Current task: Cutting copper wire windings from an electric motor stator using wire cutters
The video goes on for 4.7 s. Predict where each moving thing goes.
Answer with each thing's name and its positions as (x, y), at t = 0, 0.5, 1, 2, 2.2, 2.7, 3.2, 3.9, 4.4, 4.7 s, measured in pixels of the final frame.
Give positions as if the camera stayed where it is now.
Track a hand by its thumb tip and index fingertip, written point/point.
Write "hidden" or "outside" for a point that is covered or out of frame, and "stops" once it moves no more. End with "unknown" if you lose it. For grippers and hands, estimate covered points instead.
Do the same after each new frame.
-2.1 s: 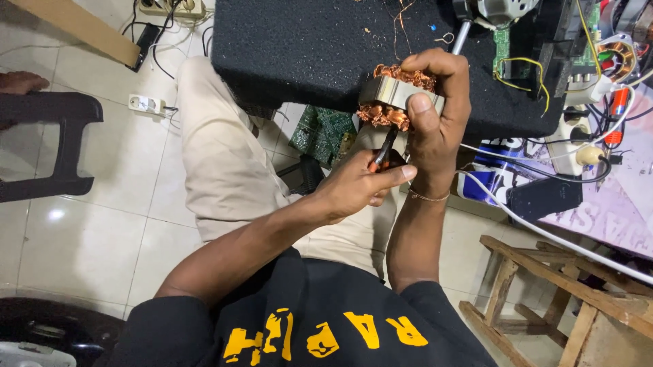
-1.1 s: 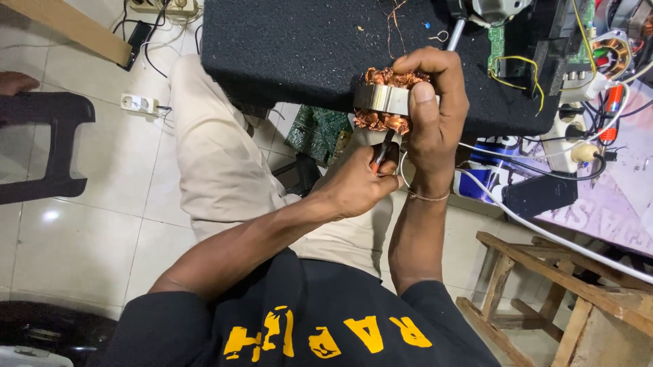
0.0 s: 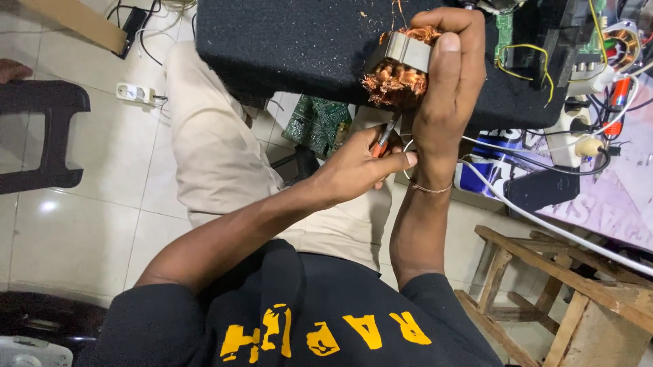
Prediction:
left hand: (409, 162)/(397, 163) (407, 160)/(392, 173) (404, 155)/(394, 165) (406, 149)/(402, 160) (405, 151)/(408, 162) (406, 135)/(404, 161) (399, 143)/(407, 155) (394, 140)/(369, 160) (395, 139)/(381, 163) (394, 139)/(391, 166)
right hand: (449, 43)/(420, 23) (447, 39)/(418, 24) (447, 29)/(411, 20) (451, 20)/(420, 23) (448, 23)/(418, 24) (448, 34)/(420, 26) (449, 31)/(420, 21) (449, 26)/(418, 24) (449, 34)/(420, 24) (443, 39)/(417, 28)

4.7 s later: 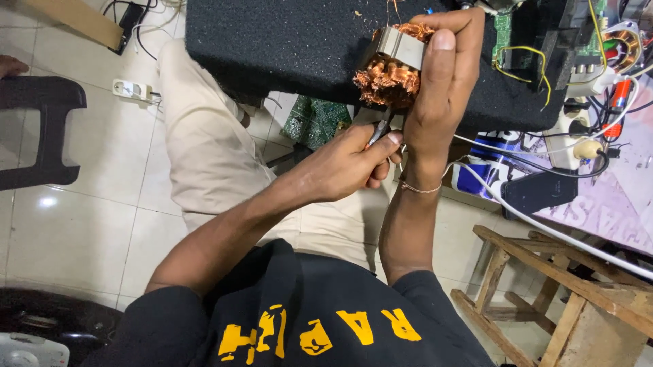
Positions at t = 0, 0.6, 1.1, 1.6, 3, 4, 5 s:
motor stator with copper windings: (393, 63) (396, 63) (394, 64) (393, 63) (390, 64) (399, 56) (406, 51)
orange-handled wire cutters: (379, 133) (377, 132) (376, 130) (371, 133) (370, 132) (386, 128) (368, 125)
left hand: (393, 139)/(390, 165) (384, 155)/(389, 149) (381, 136)/(387, 148) (385, 144)/(388, 150) (390, 150)/(375, 158) (402, 148)/(400, 147) (390, 150)/(367, 161)
right hand: (444, 39)/(417, 28) (449, 41)/(423, 25) (443, 42)/(422, 28) (443, 43)/(419, 28) (436, 43)/(418, 27) (452, 21)/(439, 29) (407, 26)/(412, 12)

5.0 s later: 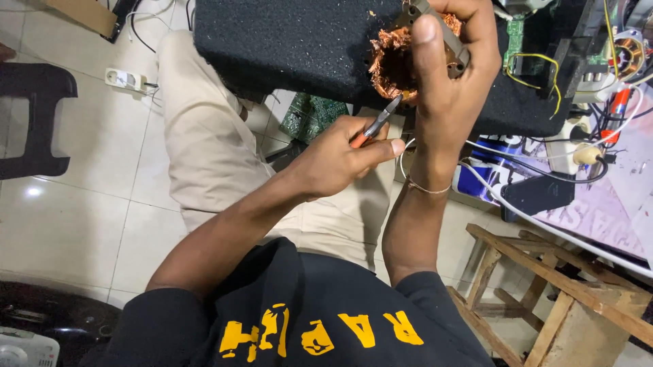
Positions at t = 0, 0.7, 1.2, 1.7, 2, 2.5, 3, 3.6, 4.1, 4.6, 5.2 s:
motor stator with copper windings: (418, 51) (418, 50) (420, 49) (424, 44) (424, 43) (414, 40) (424, 39) (421, 45) (419, 47) (414, 49) (411, 48)
orange-handled wire cutters: (374, 124) (372, 125) (379, 122) (381, 122) (380, 123) (374, 114) (390, 106) (382, 116) (381, 112) (376, 109) (378, 114)
left hand: (396, 150)/(372, 161) (392, 150)/(360, 158) (393, 140)/(369, 160) (396, 132)/(381, 151) (396, 129)/(392, 142) (382, 127)/(388, 124) (403, 122)/(407, 133) (398, 116)/(402, 143) (400, 111)/(391, 146) (397, 131)/(383, 149) (398, 136)/(375, 150)
right hand: (422, 26)/(425, 11) (391, 57)/(436, 1) (422, 31)/(439, 1) (408, 23)/outside (403, 28)/outside (394, 20)/outside (443, 10)/outside (438, 24)/outside (423, 39)/outside (437, 32)/outside (428, 25)/outside

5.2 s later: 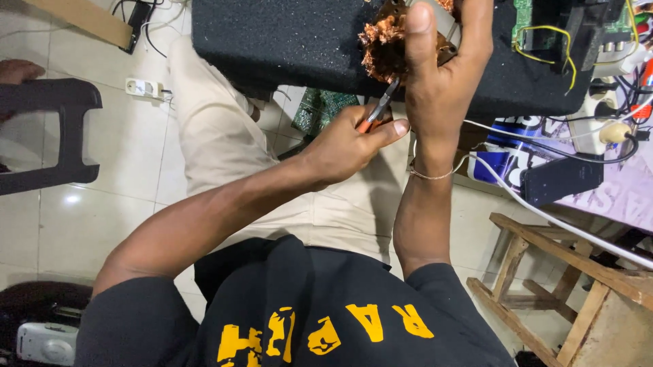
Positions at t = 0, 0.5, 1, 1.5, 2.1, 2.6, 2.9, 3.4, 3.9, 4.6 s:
motor stator with copper windings: (402, 39) (399, 47) (388, 60) (388, 60) (390, 65) (390, 69) (389, 62) stops
orange-handled wire cutters: (377, 108) (381, 115) (378, 126) (380, 126) (382, 126) (379, 130) (383, 134) (388, 130) (384, 130) (376, 136)
left hand: (399, 130)/(376, 146) (404, 136)/(399, 142) (403, 149)/(378, 162) (405, 140)/(386, 164) (401, 137)/(405, 156) (401, 150)/(375, 164) (398, 154)/(384, 161) (403, 150)/(384, 157) (400, 151)/(402, 151) (398, 155)/(393, 152)
right hand: (417, 13)/outside (466, 25)/(421, 1) (441, 42)/(404, 22) (444, 29)/(402, 13) (447, 36)/(406, 24) (447, 38)/(402, 30) (446, 20)/(399, 18) (434, 33)/outside (442, 33)/outside (448, 29)/outside

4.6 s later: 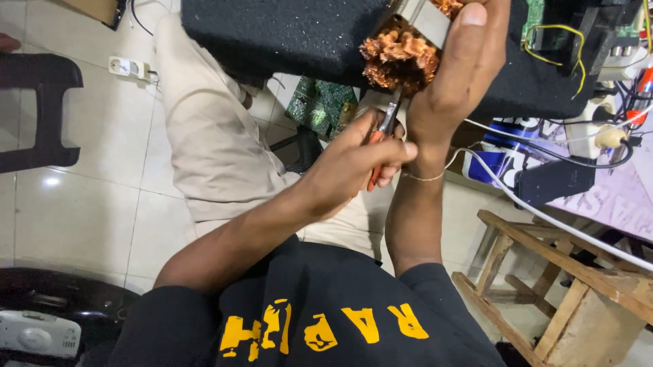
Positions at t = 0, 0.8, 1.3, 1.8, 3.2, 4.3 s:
orange-handled wire cutters: (385, 128) (374, 116) (375, 110) (384, 103) (379, 107) (377, 105)
left hand: (407, 149)/(402, 146) (391, 117)/(386, 109) (372, 119)/(376, 85) (397, 105)/(408, 88) (396, 118)/(382, 141) (395, 122)/(367, 145)
right hand: (473, 16)/outside (466, 10)/outside (465, 4)/(433, 8) (441, 8)/outside (459, 13)/outside (459, 20)/outside

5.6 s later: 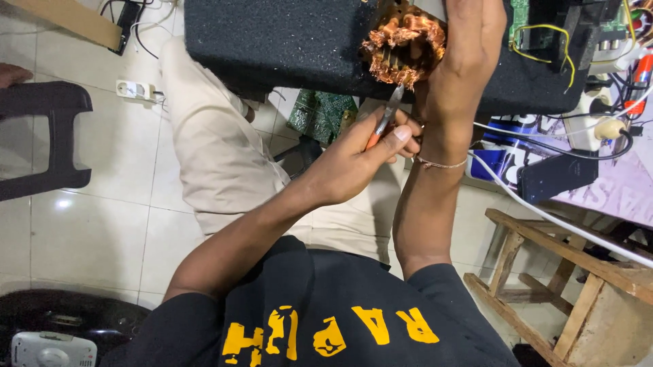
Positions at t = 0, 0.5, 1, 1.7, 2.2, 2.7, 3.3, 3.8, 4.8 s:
motor stator with copper windings: (404, 43) (423, 18) outside outside outside outside outside stops
orange-handled wire cutters: (384, 122) (379, 124) (376, 116) (390, 97) (395, 87) (398, 86) (394, 93) (395, 88) (385, 84)
left hand: (402, 132)/(411, 134) (399, 140)/(403, 121) (401, 148)/(411, 116) (404, 124)/(422, 86) (409, 113)/(429, 81) (401, 99)/(431, 72) (391, 92)/(419, 90) (399, 85)/(417, 93) (378, 75)/(412, 79)
right hand: outside outside outside outside outside outside (426, 7)/outside (421, 10)/outside outside

